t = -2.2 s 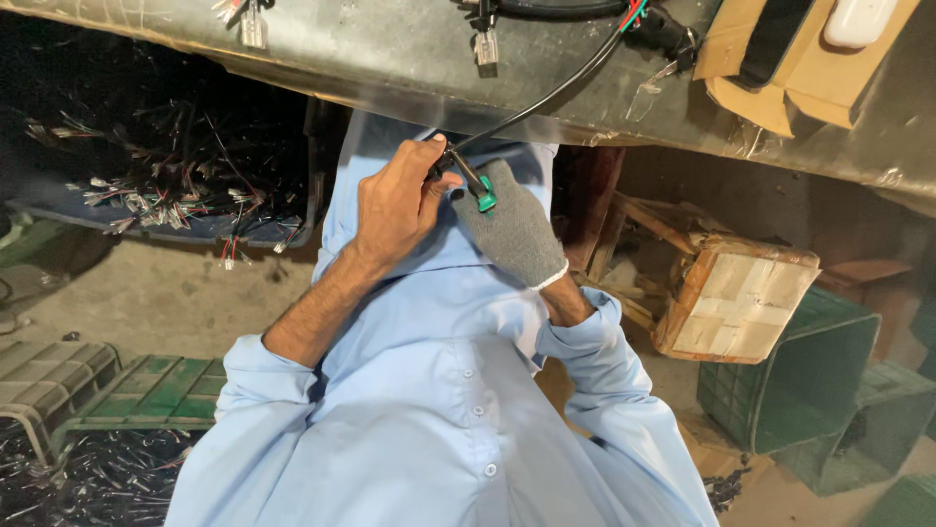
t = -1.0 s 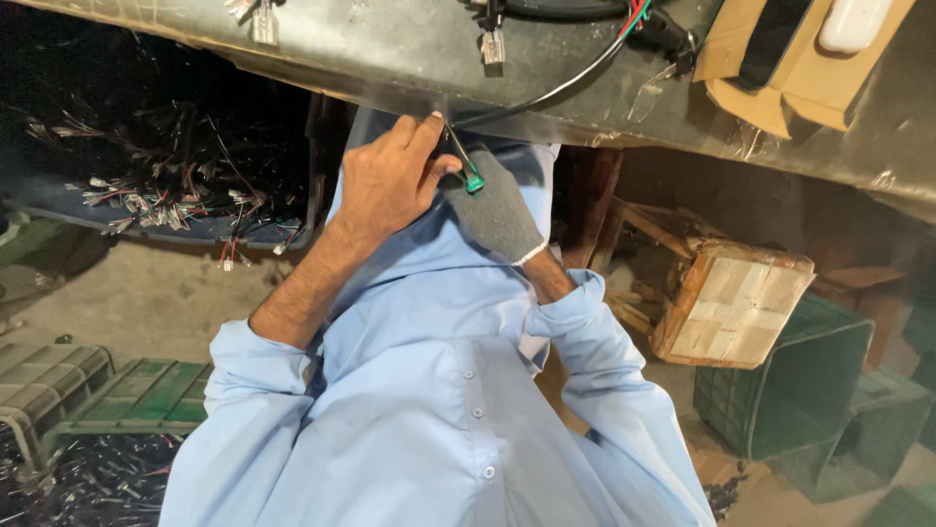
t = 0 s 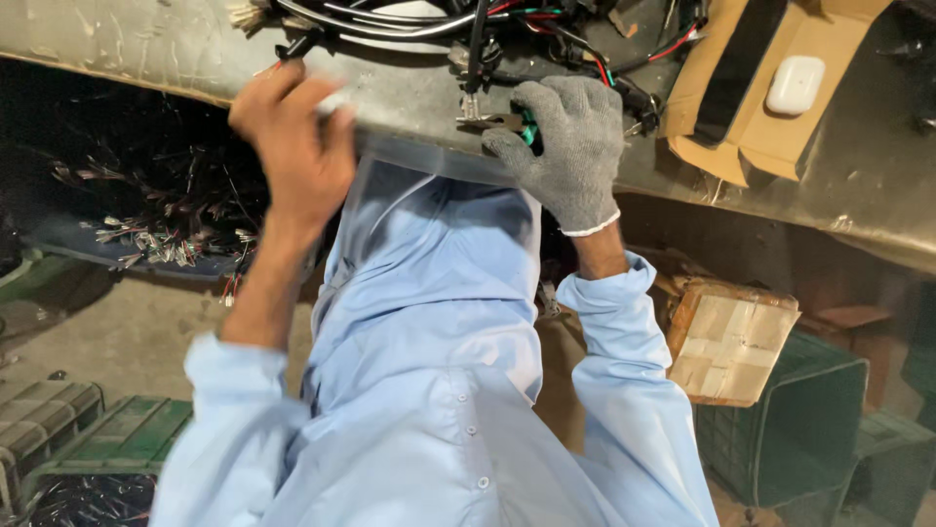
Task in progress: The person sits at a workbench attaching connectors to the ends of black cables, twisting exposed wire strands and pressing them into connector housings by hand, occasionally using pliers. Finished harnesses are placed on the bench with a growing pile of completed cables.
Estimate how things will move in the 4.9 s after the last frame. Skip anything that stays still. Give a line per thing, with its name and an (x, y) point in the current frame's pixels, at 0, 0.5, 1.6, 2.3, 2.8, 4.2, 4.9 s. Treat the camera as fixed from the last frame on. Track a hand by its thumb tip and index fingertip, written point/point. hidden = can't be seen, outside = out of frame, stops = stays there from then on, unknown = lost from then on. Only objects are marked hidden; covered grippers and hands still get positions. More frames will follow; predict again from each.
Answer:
green-handled pliers: (515, 126) (526, 127) (536, 123) (536, 123) (536, 123) (536, 123) (465, 221)
black cable harness: hidden hidden (454, 223) (420, 192) (532, 188) (527, 128) (528, 163)
right hand: (487, 136)/(520, 97) (506, 131)/(533, 90) (456, 242)/(458, 210) (464, 227)/(464, 216) (458, 232)/(456, 215) (505, 177)/(531, 145) (463, 226)/(455, 190)

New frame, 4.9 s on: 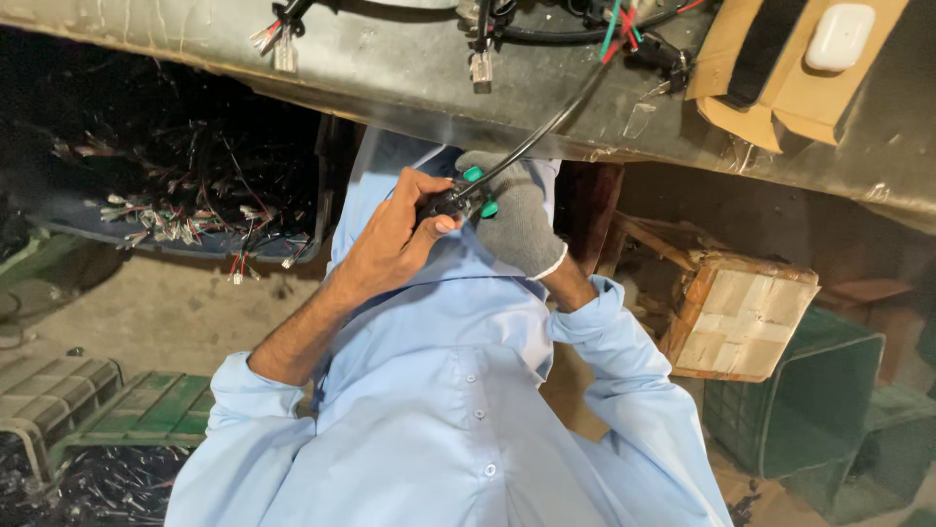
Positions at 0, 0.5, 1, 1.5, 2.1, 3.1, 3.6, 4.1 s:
green-handled pliers: (475, 195) (484, 195) (474, 201) (465, 191) (482, 196) (519, 165) (539, 90) (530, 88)
black cable harness: (541, 132) (541, 123) (529, 120) (526, 113) (539, 112) (173, 132) hidden hidden
left hand: (454, 220)/(443, 190) (454, 209)/(441, 177) (450, 190)/(439, 157) (449, 191)/(436, 150) (470, 189)/(455, 150) (335, 150)/(251, 121) unknown
right hand: (472, 200)/(464, 161) (467, 206)/(472, 176) (452, 214)/(478, 204) (440, 199)/(453, 182) (460, 211)/(475, 197) (513, 164)/(519, 132) (502, 101)/(546, 54) (527, 91)/(539, 59)

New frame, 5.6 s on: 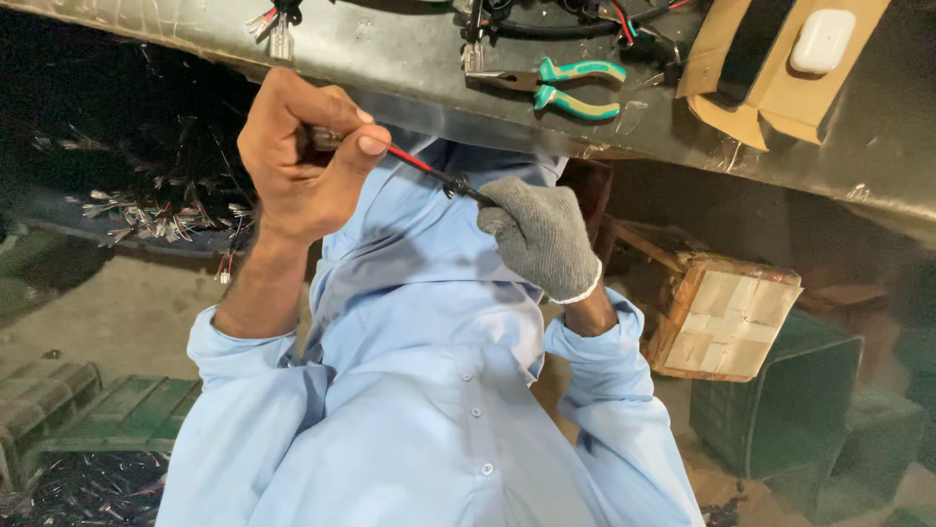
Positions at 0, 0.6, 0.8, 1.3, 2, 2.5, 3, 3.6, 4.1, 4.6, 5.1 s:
green-handled pliers: (550, 85) (550, 85) (550, 85) (550, 85) (550, 85) (546, 85) (471, 192) (478, 185) (471, 187) (470, 180) (494, 190)
black cable harness: (468, 192) (476, 114) (535, 134) (576, 193) (539, 166) (508, 66) (541, 122) (536, 110) (531, 112) (533, 108) (467, 97)
left hand: (383, 135)/(339, 123) (387, 178)/(373, 92) (457, 211)/(458, 180) (453, 217)/(454, 194) (449, 209)/(456, 188) (420, 133)/(415, 111) (453, 200)/(439, 168) (453, 196)/(436, 162) (451, 181)/(434, 142) (449, 182)/(434, 144) (397, 190)/(347, 150)
right hand: (489, 214)/(482, 203) (481, 185)/(476, 173) (485, 183)/(481, 172) (463, 211)/(477, 187) (453, 206)/(462, 186) (506, 149)/(551, 96) (450, 196)/(454, 167) (464, 204)/(478, 186) (452, 205)/(477, 196) (451, 189)/(470, 172) (484, 200)/(489, 168)

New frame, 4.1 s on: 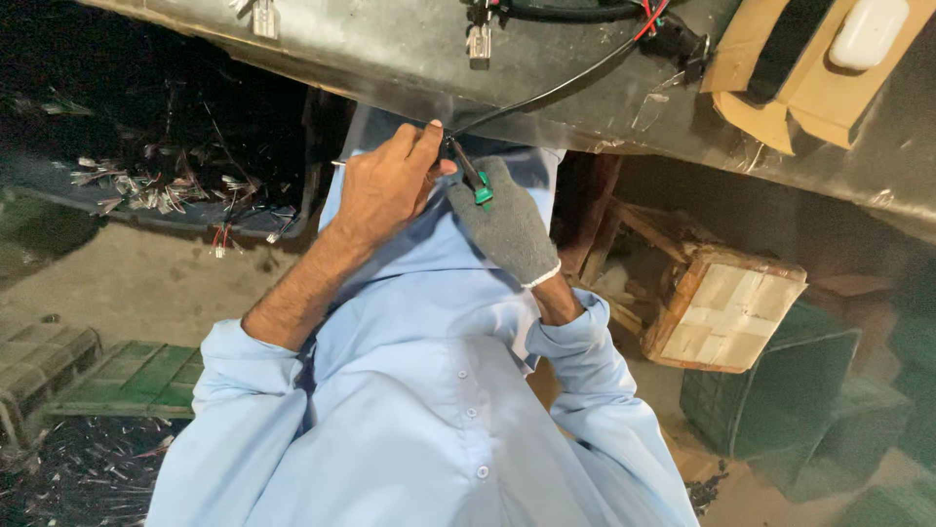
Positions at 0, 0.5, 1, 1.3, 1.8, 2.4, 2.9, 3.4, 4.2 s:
green-handled pliers: (474, 176) (474, 168) (500, 181) (558, 55) (552, 58) (559, 68) stops
black cable harness: (541, 97) (543, 93) (473, 81) hidden hidden hidden hidden hidden hidden
black cable harness: hidden hidden hidden hidden hidden outside (640, 36) (474, 145) (447, 150)
left hand: (452, 167)/(436, 125) (451, 170)/(436, 128) (395, 178)/(342, 135) (270, 117)/(168, 87) unknown
right hand: (454, 192)/(479, 183) (452, 174)/(473, 158) (487, 190)/(493, 157) (522, 75)/(569, 18) (511, 70)/(561, 27) (604, 85)/(612, 6) (682, 27)/(614, 32) (526, 163)/(509, 150) (479, 190)/(483, 173)

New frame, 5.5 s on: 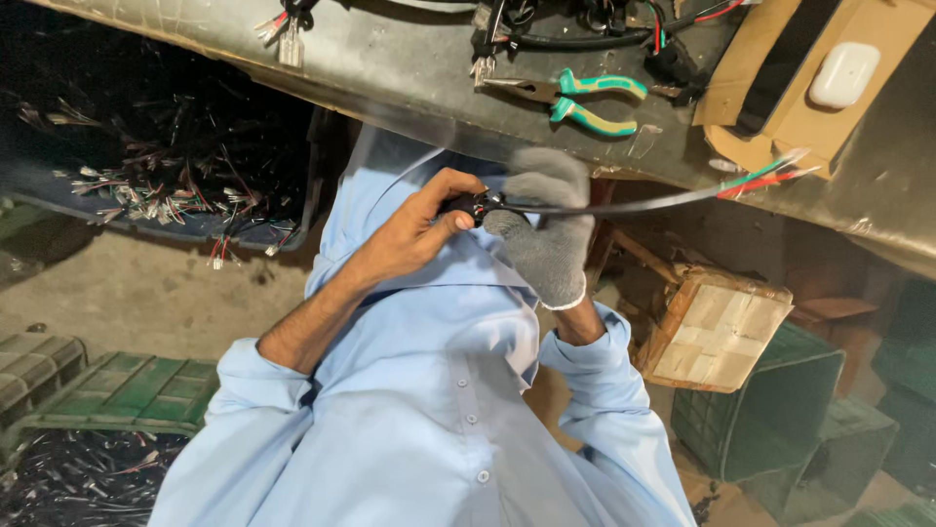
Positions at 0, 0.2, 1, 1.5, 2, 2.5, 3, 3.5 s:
green-handled pliers: (565, 97) (565, 97) (565, 97) (544, 216) (532, 201) (486, 207) (482, 219) (473, 205)
black cable harness: (607, 208) (593, 148) (568, 133) (557, 127) (563, 147) (560, 159) (545, 134) (552, 147)
left hand: (469, 218)/(475, 193) (466, 215)/(480, 195) (467, 211)/(471, 187) (471, 218)/(453, 160) (463, 228)/(450, 188) (459, 224)/(457, 195) (461, 211)/(439, 171) (450, 190)/(443, 156)
right hand: (490, 215)/(514, 186) (482, 218)/(489, 195) (481, 200)/(487, 184) (509, 184)/(528, 165) (488, 183)/(487, 179) (477, 205)/(476, 180) (461, 234)/(481, 217) (453, 220)/(475, 210)

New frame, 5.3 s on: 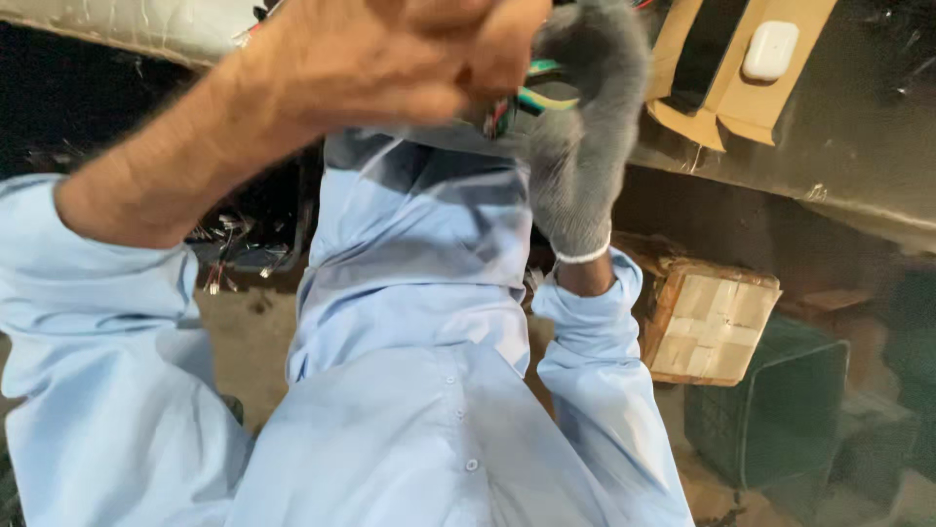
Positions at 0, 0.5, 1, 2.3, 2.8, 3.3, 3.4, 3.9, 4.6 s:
green-handled pliers: (529, 86) (529, 86) (529, 86) (529, 86) (529, 86) (529, 86) (529, 86) (529, 86) (502, 191)
black cable harness: (505, 108) (558, 117) (421, 197) (525, 163) (518, 152) (508, 149) (508, 156) (521, 147) (502, 122)
left hand: (466, 65)/(501, 53) (440, 170)/(443, 137) (375, 195)/(355, 161) (440, 199)/(438, 191) (446, 211)/(453, 183) (441, 186)/(454, 178) (443, 185)/(454, 174) (450, 201)/(456, 180) (442, 205)/(424, 156)
right hand: (547, 110)/(583, 32) (546, 130)/(510, 144) (463, 212)/(456, 193) (444, 206)/(445, 184) (446, 214)/(453, 189) (434, 201)/(445, 185) (435, 201)/(443, 184) (437, 195)/(447, 179) (479, 166)/(487, 160)

